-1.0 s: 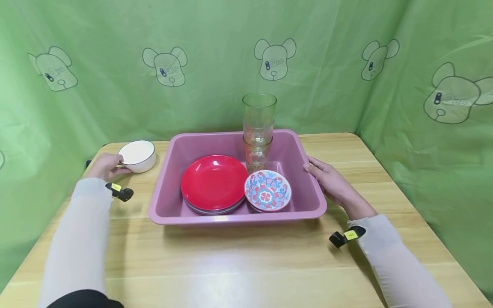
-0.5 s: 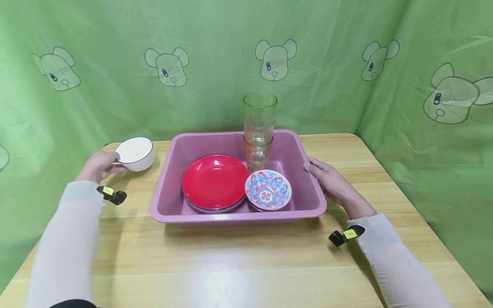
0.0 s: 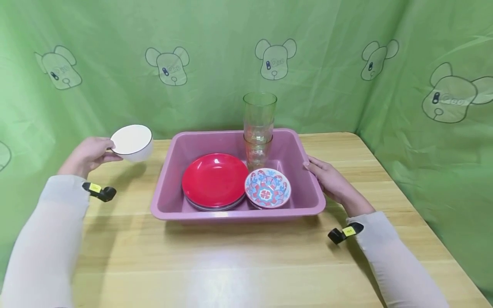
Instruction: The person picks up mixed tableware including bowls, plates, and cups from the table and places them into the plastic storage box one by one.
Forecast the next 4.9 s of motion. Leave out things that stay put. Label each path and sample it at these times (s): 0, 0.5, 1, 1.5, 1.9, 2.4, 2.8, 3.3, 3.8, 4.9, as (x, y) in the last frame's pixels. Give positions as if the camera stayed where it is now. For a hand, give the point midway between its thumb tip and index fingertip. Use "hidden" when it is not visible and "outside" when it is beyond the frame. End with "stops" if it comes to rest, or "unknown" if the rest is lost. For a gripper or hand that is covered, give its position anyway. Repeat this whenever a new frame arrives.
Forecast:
white bowl with dark rim: (132, 143) (141, 137) (160, 135) (180, 138) (193, 143) (207, 147) (219, 151) (231, 155) (242, 159) (261, 168)
left hand: (135, 147) (138, 135) (158, 133) (179, 134) (192, 138) (206, 139) (218, 142) (231, 146) (241, 150) (261, 156)
right hand: (313, 159) (313, 159) (313, 159) (314, 160) (314, 161) (314, 146) (302, 139) (281, 136) (267, 144) (282, 156)

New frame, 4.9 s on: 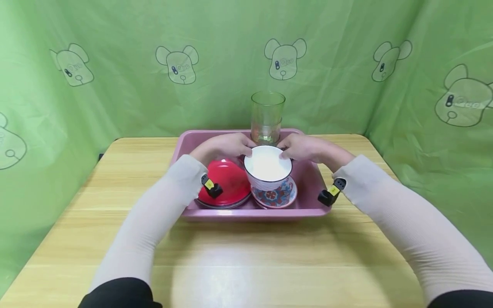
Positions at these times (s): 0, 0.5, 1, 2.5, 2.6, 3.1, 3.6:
white bowl with dark rim: (268, 168) (272, 175) (273, 179) (274, 183) stops
left hand: (268, 156) (271, 165) (271, 169) (262, 166) (257, 164) (230, 155) (204, 148)
right hand: (289, 157) (292, 164) (294, 169) (299, 167) (299, 167) (302, 158) (316, 149)

